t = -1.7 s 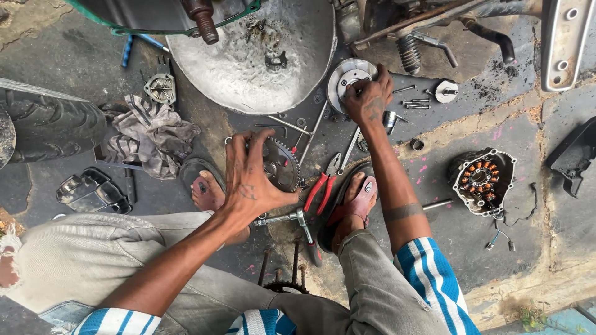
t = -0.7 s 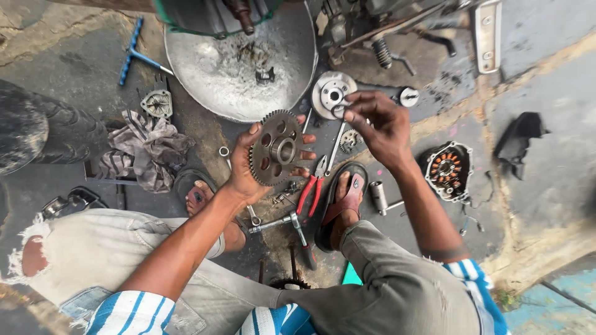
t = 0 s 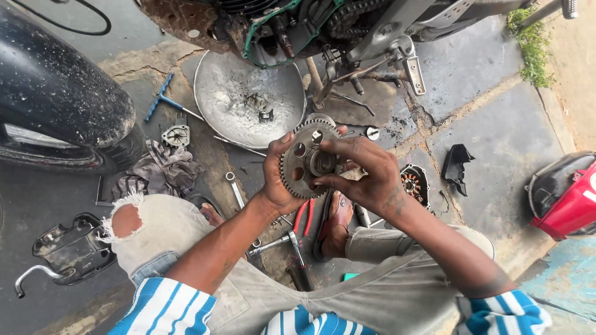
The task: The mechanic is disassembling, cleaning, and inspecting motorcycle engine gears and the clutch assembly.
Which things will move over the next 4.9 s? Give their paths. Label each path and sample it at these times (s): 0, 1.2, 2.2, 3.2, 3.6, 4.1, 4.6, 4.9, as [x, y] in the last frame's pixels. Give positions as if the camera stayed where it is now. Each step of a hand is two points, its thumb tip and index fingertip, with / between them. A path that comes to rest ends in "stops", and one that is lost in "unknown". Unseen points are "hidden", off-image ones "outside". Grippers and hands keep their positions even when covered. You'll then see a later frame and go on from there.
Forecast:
large steel gear with holes: [312, 158] [314, 159] [313, 154] [276, 140] [261, 128] [255, 128] [250, 119] [247, 117]
thin metal washer: [323, 161] [327, 159] [326, 152] [306, 104] [305, 71] [297, 55] hidden hidden
left hand: [284, 131]/[335, 132] [294, 132]/[331, 141] [295, 128]/[327, 137] [255, 117]/[290, 119] [230, 107]/[271, 105] [223, 108]/[263, 106] [217, 100]/[255, 100] [215, 98]/[252, 96]
right hand: [319, 187]/[325, 154] [331, 178]/[329, 148] [325, 168]/[326, 143] [312, 112]/[309, 103] [310, 74]/[311, 62] [290, 69]/[309, 49] [280, 41]/[299, 30] [285, 37]/[303, 25]

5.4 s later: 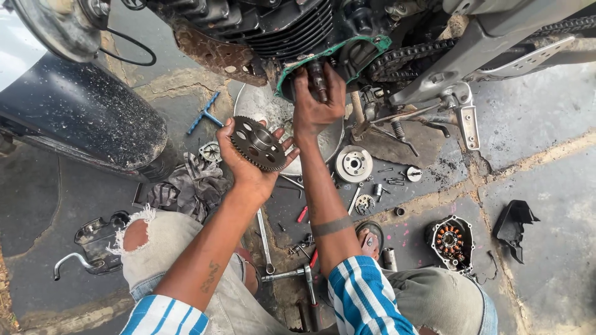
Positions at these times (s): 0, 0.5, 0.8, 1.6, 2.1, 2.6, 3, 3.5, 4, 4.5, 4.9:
large steel gear with holes: [258, 143] [254, 146] [253, 147] [250, 151] [250, 153] [252, 153] [251, 154] [248, 155] [248, 156] [299, 153] [302, 138]
thin metal washer: hidden hidden hidden [321, 95] [327, 93] [317, 81] hidden hidden hidden hidden hidden
left hand: [227, 124]/[266, 121] [223, 127]/[263, 123] [223, 126]/[262, 123] [219, 129]/[260, 126] [219, 131]/[259, 129] [221, 131]/[260, 130] [220, 133]/[260, 129] [216, 133]/[256, 130] [216, 131]/[264, 122] [308, 115]/[325, 128] [288, 93]/[318, 119]
right hand: [304, 71]/[326, 63] [304, 68]/[324, 59] [305, 71]/[327, 61] [313, 95]/[332, 85] [315, 95]/[333, 99] [307, 89]/[339, 79] [303, 66]/[328, 57] [307, 67]/[328, 56] [318, 94]/[337, 80] [305, 168]/[311, 135] [303, 152]/[312, 126]

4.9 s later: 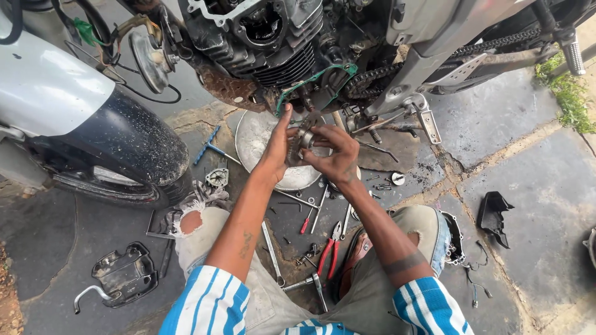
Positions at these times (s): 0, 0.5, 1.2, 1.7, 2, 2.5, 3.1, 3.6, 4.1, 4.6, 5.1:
large steel gear with holes: [303, 140] [326, 125] [308, 100] [303, 93] [302, 91] [301, 93] [300, 93] [307, 90] [304, 90] [314, 88] [317, 130]
left hand: [289, 106]/[312, 128] [322, 138]/[310, 124] [299, 120]/[279, 109] [291, 116]/[277, 109] [294, 116]/[281, 111] [293, 117]/[282, 113] [295, 120]/[286, 117] [302, 120]/[298, 121] [298, 85]/[302, 98] [309, 84]/[309, 94] [313, 134]/[312, 138]
right hand: [304, 153]/[309, 131] [326, 135]/[335, 121] [303, 112]/[317, 104] [295, 94]/[313, 86] [293, 95]/[311, 85] [291, 93]/[311, 83] [289, 100]/[312, 83] [344, 124]/[351, 111] [411, 142]/[412, 136] [407, 142]/[407, 137] [375, 130]/[376, 126]

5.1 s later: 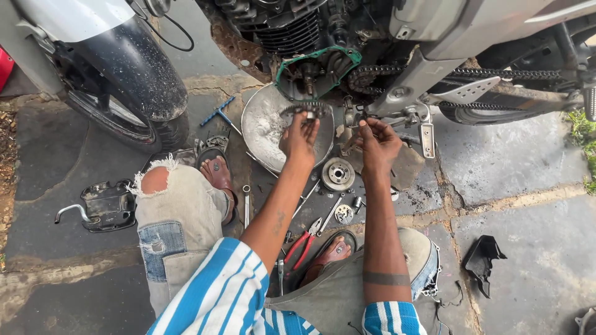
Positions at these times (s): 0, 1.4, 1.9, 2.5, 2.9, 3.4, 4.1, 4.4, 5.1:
large steel gear with holes: [306, 111] [297, 125] [305, 70] [312, 63] [309, 64] [313, 62] [316, 64] [318, 71] [312, 63]
left hand: [301, 115]/[301, 119] [300, 130]/[298, 130] [304, 68]/[304, 76] [307, 58]/[306, 66] [307, 57]/[306, 65] [308, 56]/[310, 67] [308, 62]/[311, 71] [309, 66]/[318, 76] [304, 60]/[309, 66]
right hand: [361, 123]/[364, 120] [374, 106]/[368, 106] [403, 117]/[399, 113] [395, 115]/[393, 108] [388, 113]/[386, 106] [384, 108]/[384, 104] [408, 127]/[405, 122] [432, 181]/[422, 175] [376, 231]/[391, 230]

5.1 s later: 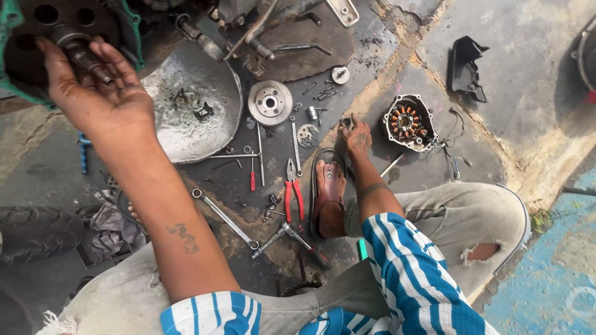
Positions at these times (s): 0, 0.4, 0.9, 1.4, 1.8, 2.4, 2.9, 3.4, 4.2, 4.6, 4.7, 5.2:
large steel gear with holes: [63, 37] [81, 44] [114, 64] [114, 69] [128, 74] [122, 75] [98, 70] [101, 57] [84, 62] [70, 57] [70, 56] [59, 46]
small needle roller bearing: [346, 122] [338, 91] [133, 92] [118, 92] [126, 101] [128, 83] [108, 78] [111, 64] [94, 69] [82, 66] [84, 66] [75, 59]
left hand: [42, 46]/[73, 40] [62, 57]/[84, 52] [102, 74]/[123, 71] [107, 81]/[124, 79] [120, 86]/[135, 90] [142, 90]/[135, 90] [102, 97]/[47, 87] [101, 83]/[80, 62] [95, 76]/[61, 61] [97, 76]/[45, 53] [99, 77]/[45, 52] [96, 80]/[66, 88]
right hand: [341, 127]/[354, 115] [331, 94]/[342, 92] [136, 107]/[145, 78] [122, 110]/[134, 86] [134, 114]/[133, 92] [142, 85]/[130, 58] [126, 84]/[125, 64] [131, 74]/[122, 43] [122, 94]/[90, 45] [104, 81]/[92, 45] [102, 81]/[92, 46] [106, 67]/[89, 34]

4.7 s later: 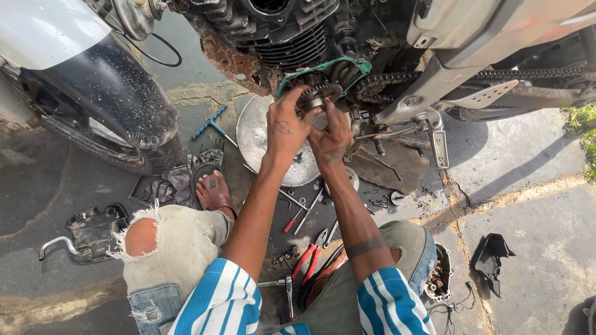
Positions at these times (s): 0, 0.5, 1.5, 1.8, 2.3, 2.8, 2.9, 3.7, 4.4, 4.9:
large steel gear with holes: [314, 95] [312, 88] [310, 81] [312, 83] [315, 89] [316, 86] [316, 86] [310, 83] stops
small needle roller bearing: [316, 102] [314, 97] [310, 87] [311, 88] [312, 94] [313, 91] [313, 91] [309, 87] [311, 91] hidden
left hand: [318, 111]/[308, 87] [316, 111]/[301, 105] [312, 98]/[305, 91] [320, 98]/[306, 90] [321, 104]/[308, 98] [323, 100]/[311, 101] [324, 100]/[311, 102] [313, 98]/[293, 72] [303, 95]/[299, 81] [299, 99]/[296, 82]
right hand: [310, 113]/[327, 97] [314, 108]/[326, 92] [310, 102]/[318, 88] [322, 99]/[323, 94] [322, 81]/[317, 83] [320, 82]/[316, 87] [321, 82]/[315, 86] [325, 87]/[326, 75] [319, 95]/[322, 80] [319, 97]/[322, 79]

